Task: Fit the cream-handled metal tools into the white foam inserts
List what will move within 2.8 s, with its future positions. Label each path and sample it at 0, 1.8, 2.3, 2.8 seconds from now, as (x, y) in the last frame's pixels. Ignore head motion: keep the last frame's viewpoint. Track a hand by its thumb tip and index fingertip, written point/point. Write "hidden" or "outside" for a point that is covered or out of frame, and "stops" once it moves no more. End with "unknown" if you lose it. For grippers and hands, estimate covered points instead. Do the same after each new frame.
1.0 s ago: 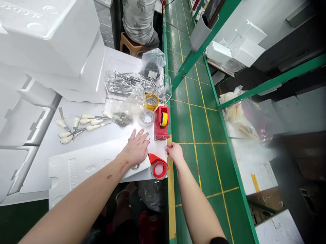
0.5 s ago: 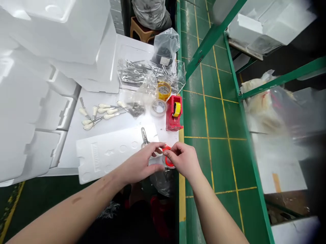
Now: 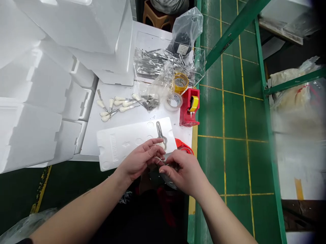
left hand: (159, 146)/(163, 142) (134, 139)/(129, 120) (106, 150)/(109, 147) unknown
right hand: (160, 167)/(168, 168) (157, 138)/(159, 122) (163, 131)/(172, 121) unknown

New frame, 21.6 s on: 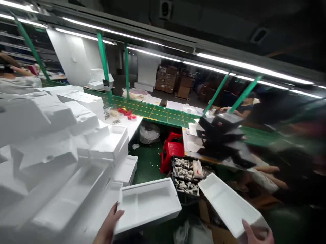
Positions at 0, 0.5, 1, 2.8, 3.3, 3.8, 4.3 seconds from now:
white foam insert: (148, 204) (144, 158) (139, 132) (83, 91) stops
white foam insert: (232, 206) (188, 166) hidden (128, 103) (132, 117) (129, 118) (129, 120)
left hand: (125, 208)/(122, 199) (136, 147)/(133, 149) (140, 123)/(135, 125) (129, 103)/(120, 107) (127, 116)/(122, 119) (121, 112)/(123, 110) (126, 118)/(122, 118)
right hand: (247, 233)/(272, 233) (197, 170)/(197, 172) unknown

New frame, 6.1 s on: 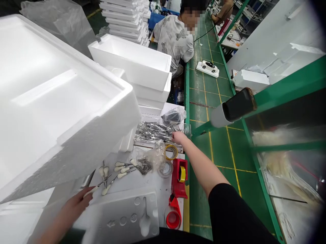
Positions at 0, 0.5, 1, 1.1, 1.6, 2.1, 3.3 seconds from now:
cream-handled metal tool: (92, 192) (64, 235) hidden hidden hidden outside outside
metal tweezers: hidden (174, 129) outside hidden outside outside outside
left hand: (93, 192)/(93, 189) (82, 230)/(77, 237) unknown
right hand: (172, 141)/(172, 139) (177, 135)/(177, 136) unknown

